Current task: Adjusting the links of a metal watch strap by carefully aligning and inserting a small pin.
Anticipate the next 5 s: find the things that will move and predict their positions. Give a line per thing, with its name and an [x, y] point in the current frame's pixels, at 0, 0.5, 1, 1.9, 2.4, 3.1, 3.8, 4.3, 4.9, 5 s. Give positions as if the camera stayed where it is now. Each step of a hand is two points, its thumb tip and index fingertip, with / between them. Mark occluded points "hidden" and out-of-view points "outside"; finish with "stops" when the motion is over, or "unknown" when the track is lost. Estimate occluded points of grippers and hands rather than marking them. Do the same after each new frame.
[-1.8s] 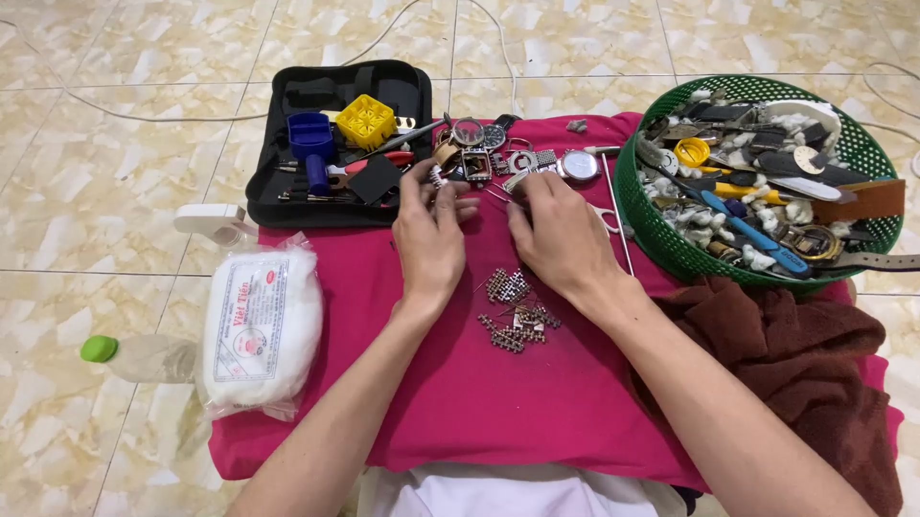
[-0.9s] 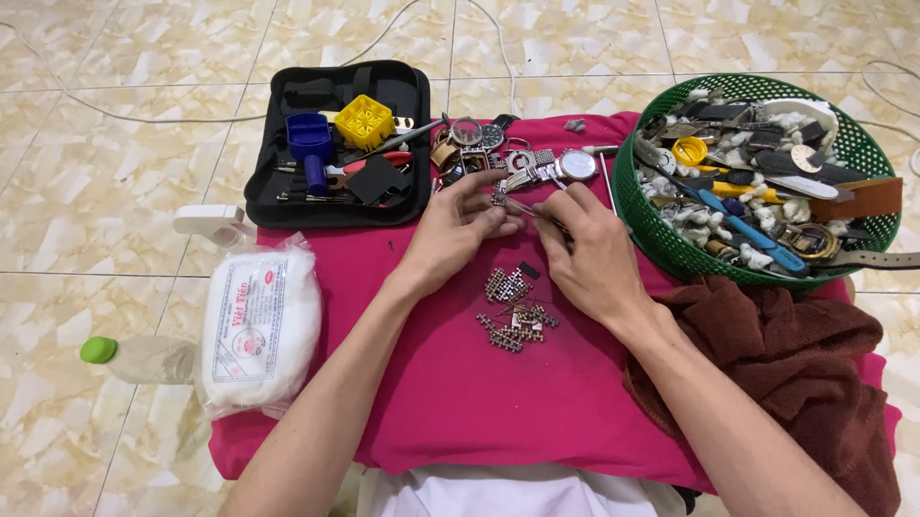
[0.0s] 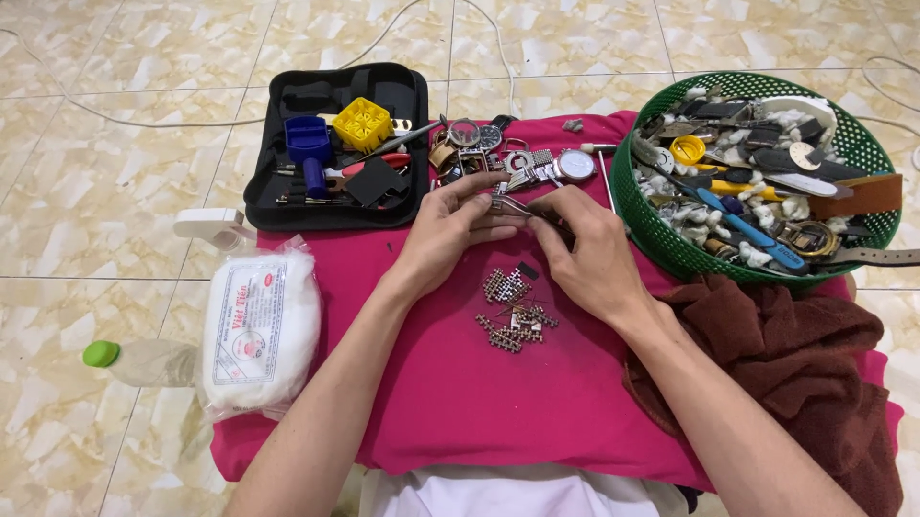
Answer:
left hand: [485, 196]/[505, 171] [483, 196]/[505, 171] [501, 208]/[505, 170] [496, 201]/[496, 164] [498, 203]/[497, 164] [500, 206]/[505, 165] [506, 206]/[507, 172] stops
right hand: [535, 219]/[527, 209] [535, 220]/[530, 210] [540, 223]/[537, 212] [543, 217]/[540, 205] [531, 224]/[525, 214] [534, 220]/[533, 213] [539, 214]/[542, 214] [542, 212]/[546, 213] [540, 211]/[539, 204] [540, 213]/[538, 207]

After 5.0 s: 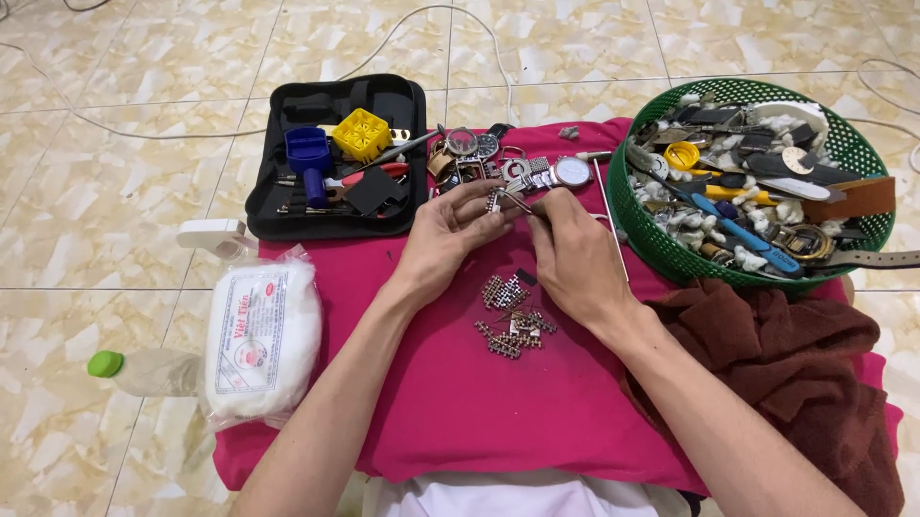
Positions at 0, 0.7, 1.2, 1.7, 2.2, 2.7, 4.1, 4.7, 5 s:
small metal watch strap link section: [494, 201] [494, 201] [495, 199] [495, 198] [479, 187] [451, 181] [492, 197] [510, 211] [514, 217]
metal tweezers: [520, 204] [521, 205] [517, 215] [518, 215] [532, 206] [500, 193] [523, 206] hidden hidden
small black sandpaper piece: [525, 277] [525, 277] [525, 277] [525, 277] [525, 277] hidden [523, 277] [520, 214] [524, 218]
left hand: [502, 217]/[501, 178] [500, 216]/[500, 181] [497, 214]/[499, 180] [500, 214]/[500, 184] [490, 200]/[479, 172] [467, 194]/[445, 169] [501, 219]/[492, 179] [517, 232]/[514, 192] [519, 237]/[517, 200]
right hand: [534, 221]/[532, 215] [533, 219]/[535, 216] [530, 228]/[531, 223] [532, 228]/[531, 224] [545, 218]/[546, 214] [513, 205]/[515, 198] [523, 279]/[525, 269] [536, 215]/[535, 199] [537, 212]/[536, 198]

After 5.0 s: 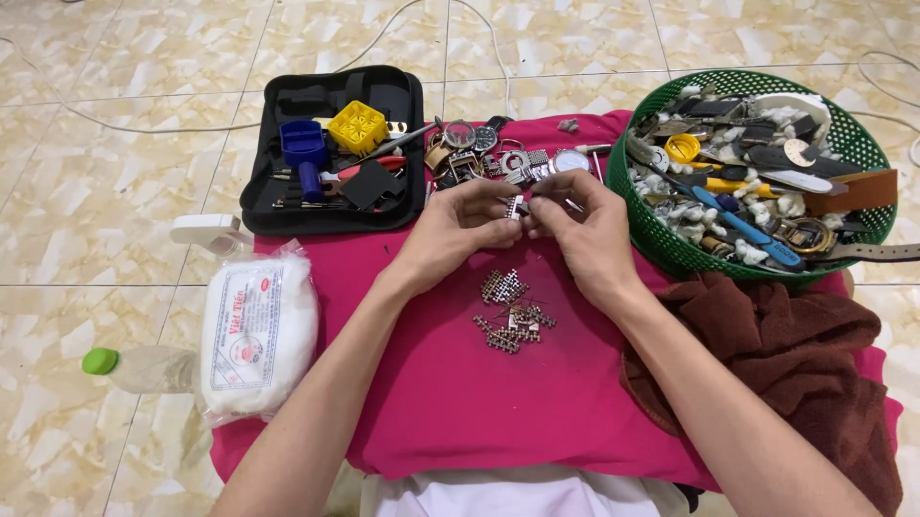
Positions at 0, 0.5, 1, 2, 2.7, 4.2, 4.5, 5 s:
right hand: [538, 202]/[538, 188] [539, 195]/[537, 180] [538, 203]/[529, 192] [533, 197]/[534, 211] [534, 199]/[536, 216] [531, 201]/[538, 221] [533, 200]/[540, 219] [540, 196]/[534, 203]

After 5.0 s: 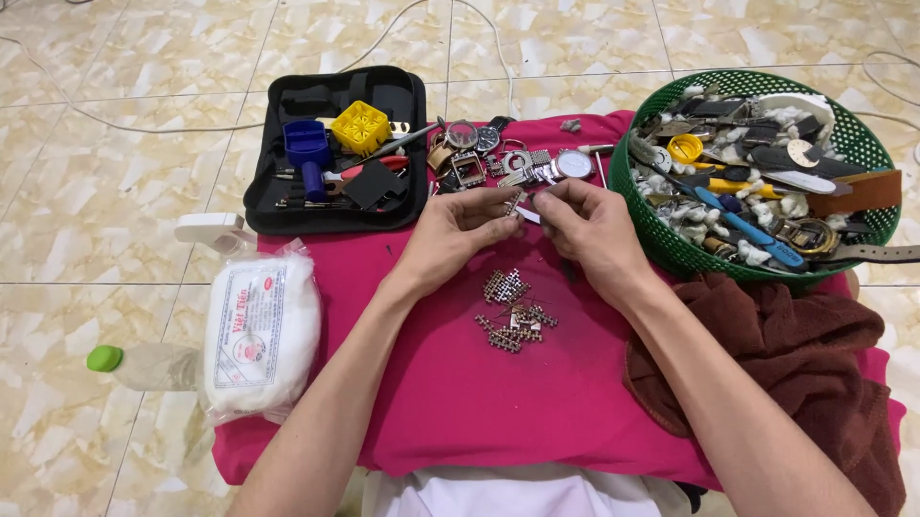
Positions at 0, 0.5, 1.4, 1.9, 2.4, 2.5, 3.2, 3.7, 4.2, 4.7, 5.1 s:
right hand: [541, 199]/[535, 206] [536, 203]/[541, 214] [529, 210]/[536, 223] [536, 208]/[539, 219] [537, 206]/[541, 219] [531, 210]/[539, 223] [539, 206]/[544, 220] [528, 211]/[538, 227] [534, 209]/[544, 223] stops

